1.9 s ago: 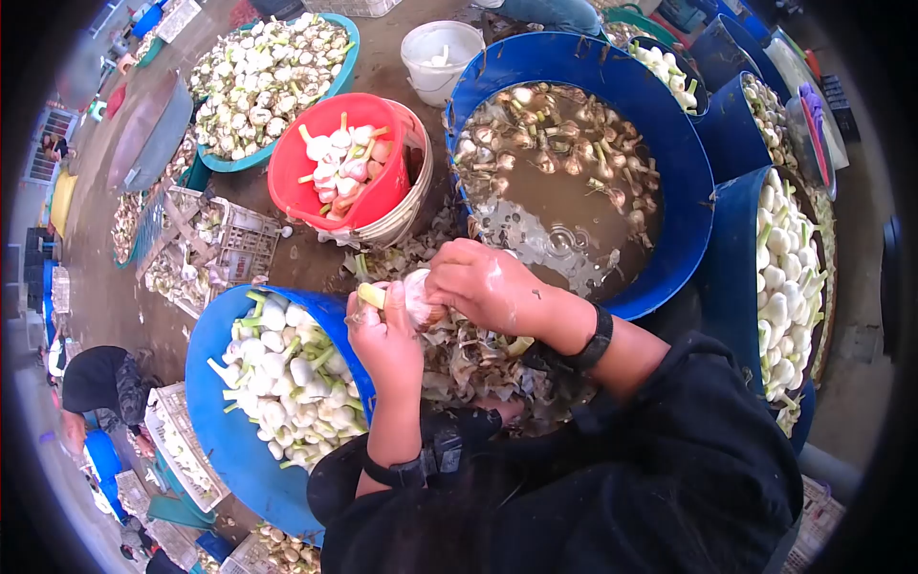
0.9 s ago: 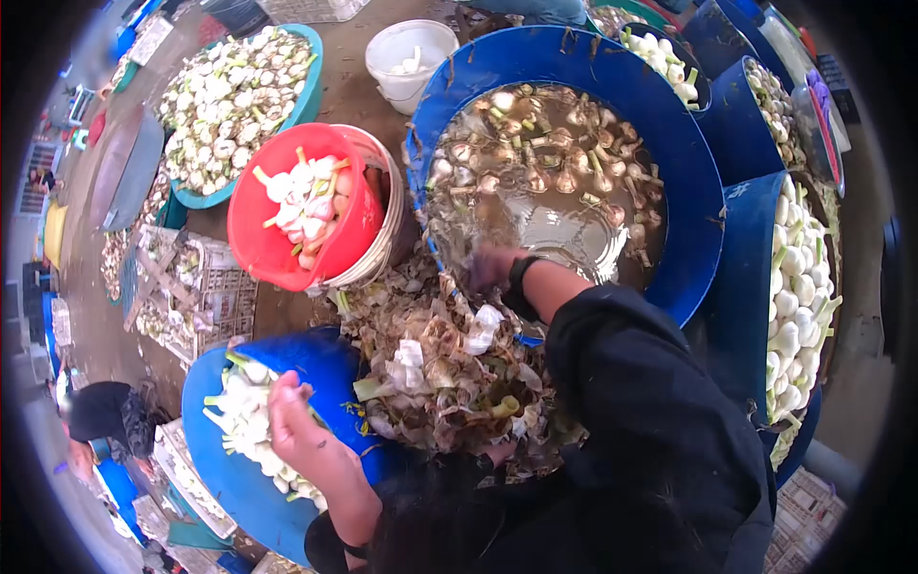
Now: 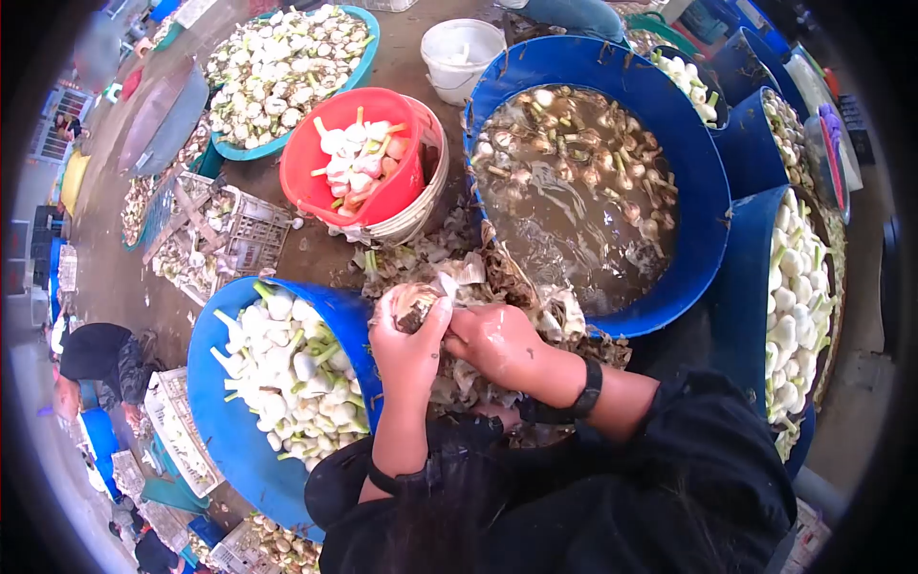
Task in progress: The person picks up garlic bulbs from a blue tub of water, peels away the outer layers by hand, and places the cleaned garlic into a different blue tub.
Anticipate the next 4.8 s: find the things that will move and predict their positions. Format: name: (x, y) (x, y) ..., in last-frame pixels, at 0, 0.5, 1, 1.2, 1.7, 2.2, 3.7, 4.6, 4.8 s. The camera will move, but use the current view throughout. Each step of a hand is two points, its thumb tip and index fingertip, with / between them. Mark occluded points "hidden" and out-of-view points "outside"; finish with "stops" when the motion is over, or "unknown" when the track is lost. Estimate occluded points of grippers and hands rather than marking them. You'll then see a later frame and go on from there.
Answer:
small garlic bulb with stem: (412, 307) (422, 312) (427, 313) (420, 316) (447, 308) (388, 303) hidden hidden hidden
left hand: (439, 295)/(414, 284) (413, 298)/(417, 284) (413, 303)/(424, 284) (398, 298)/(415, 279) (435, 316)/(432, 288) (352, 293)/(364, 305) (468, 266)/(458, 262) (423, 296)/(446, 312) (468, 318)/(458, 315)
right hand: (450, 336)/(457, 323) (448, 328)/(458, 317) (452, 313)/(453, 318) (442, 321)/(439, 327) (470, 278)/(452, 277) (455, 304)/(447, 274) (513, 220)/(510, 201) (457, 308)/(458, 308) (475, 289)/(466, 286)

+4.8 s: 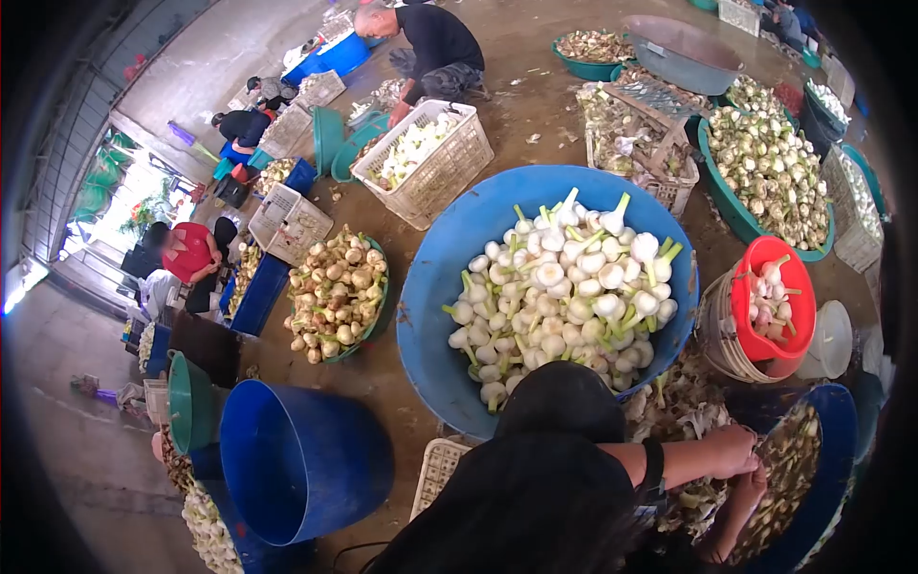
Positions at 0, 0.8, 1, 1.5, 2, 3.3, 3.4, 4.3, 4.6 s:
small garlic bulb with stem: hidden (763, 412) (771, 432) (759, 430) (806, 321) hidden hidden hidden hidden
garlic bulb with long stem: hidden hidden hidden hidden hidden (754, 448) (750, 452) (740, 469) (765, 445)
left hand: (747, 462)/(737, 451) (765, 402)/(763, 399) (765, 430)/(767, 422) (764, 426)/(761, 419) (768, 332)/(753, 336) (766, 436)/(761, 447) (763, 439)/(758, 451) (738, 478)/(763, 463) (764, 433)/(768, 433)
right hand: (749, 455)/(746, 447) (764, 478)/(761, 474) (771, 452)/(767, 456) (760, 451)/(753, 453) (769, 458)/(768, 458) (752, 467)/(742, 470) (748, 470)/(741, 472) (751, 469)/(742, 470) (768, 468)/(762, 458)

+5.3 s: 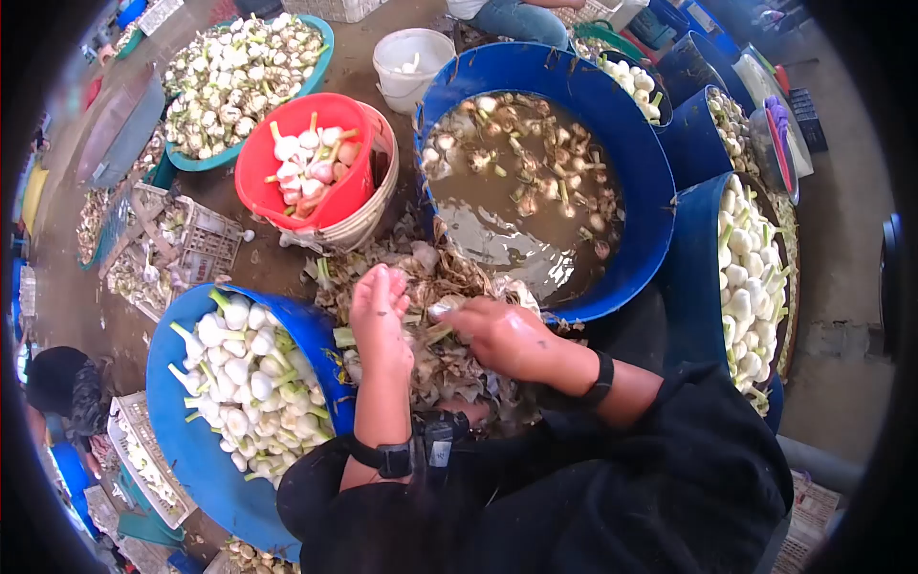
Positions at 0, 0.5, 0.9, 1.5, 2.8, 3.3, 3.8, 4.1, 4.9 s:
garlic bulb with long stem: (387, 294) (461, 314) (451, 301) (436, 297) (386, 286) (382, 287) hidden hidden hidden
garlic bulb with green stem: hidden hidden hidden hidden hidden hidden (545, 197) (497, 217) (413, 290)
left hand: (380, 267)/(386, 265) (464, 326)/(468, 294) (421, 289)/(442, 274) (406, 280)/(426, 269) (356, 270)/(371, 282) (342, 271)/(363, 274) (337, 253)/(345, 245) (413, 243)/(412, 243) (384, 269)/(412, 257)
right hand: (472, 332)/(455, 310) (478, 330)/(494, 333) (475, 297)/(459, 272) (459, 278)/(455, 272) (432, 296)/(442, 298) (445, 325)/(450, 321) (527, 218)/(525, 202) (508, 224)/(506, 228) (431, 276)/(424, 297)

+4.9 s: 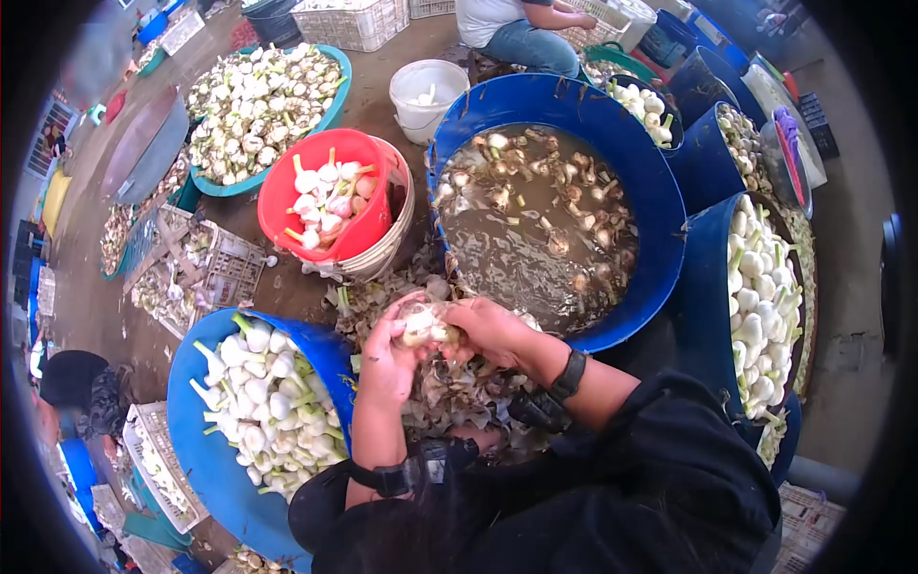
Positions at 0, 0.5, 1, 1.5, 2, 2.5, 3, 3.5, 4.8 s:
garlic bulb with green stem: (420, 324) (452, 319) (376, 314) (403, 303) hidden hidden hidden hidden hidden
round garlic bulb: hidden hidden hidden hidden hidden (525, 267) (412, 324) (424, 323) (242, 396)
left hand: (393, 305)/(420, 294) (450, 340)/(457, 310) (355, 317)/(360, 315) (385, 314)/(374, 317) (243, 384)/(265, 371) (392, 287)/(404, 287) (402, 300)/(407, 299) (437, 326)/(426, 298) (234, 405)/(244, 380)
right hand: (438, 312)/(431, 331) (453, 304)/(462, 322) (506, 266)/(483, 269) (451, 296)/(454, 304) (494, 259)/(484, 252) (537, 266)/(537, 273) (437, 339)/(452, 335) (452, 304)/(454, 308) (473, 252)/(469, 249)

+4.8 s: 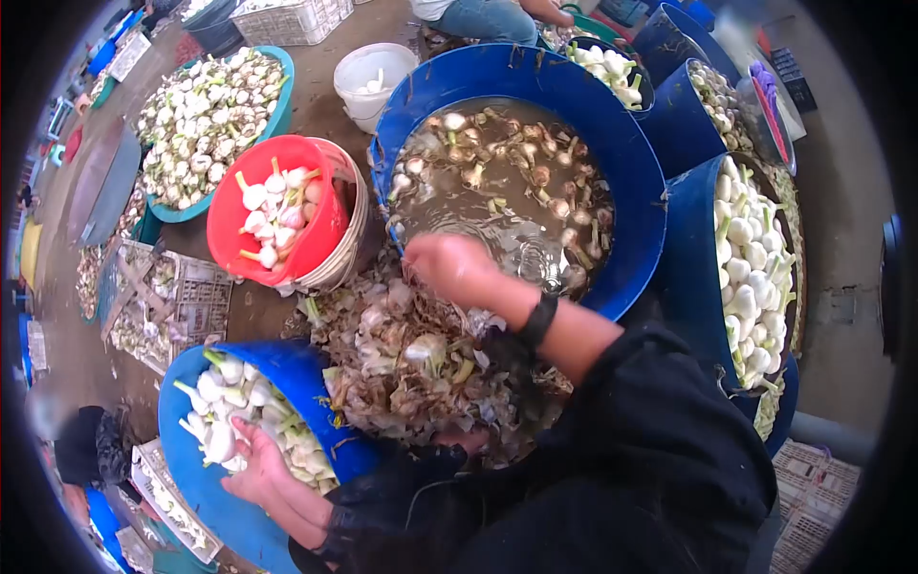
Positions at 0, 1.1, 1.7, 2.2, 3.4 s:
round garlic bulb: hidden (356, 347) (390, 356) (411, 345) (265, 415)
left hand: (215, 452)/(220, 425) (356, 329)/(359, 321) (367, 333)/(377, 333) (428, 364)/(399, 322) (248, 419)/(259, 394)
right hand: (427, 260)/(423, 255) (388, 366)/(401, 357) (408, 341)/(408, 354) (415, 312)/(417, 327) (409, 294)/(409, 288)

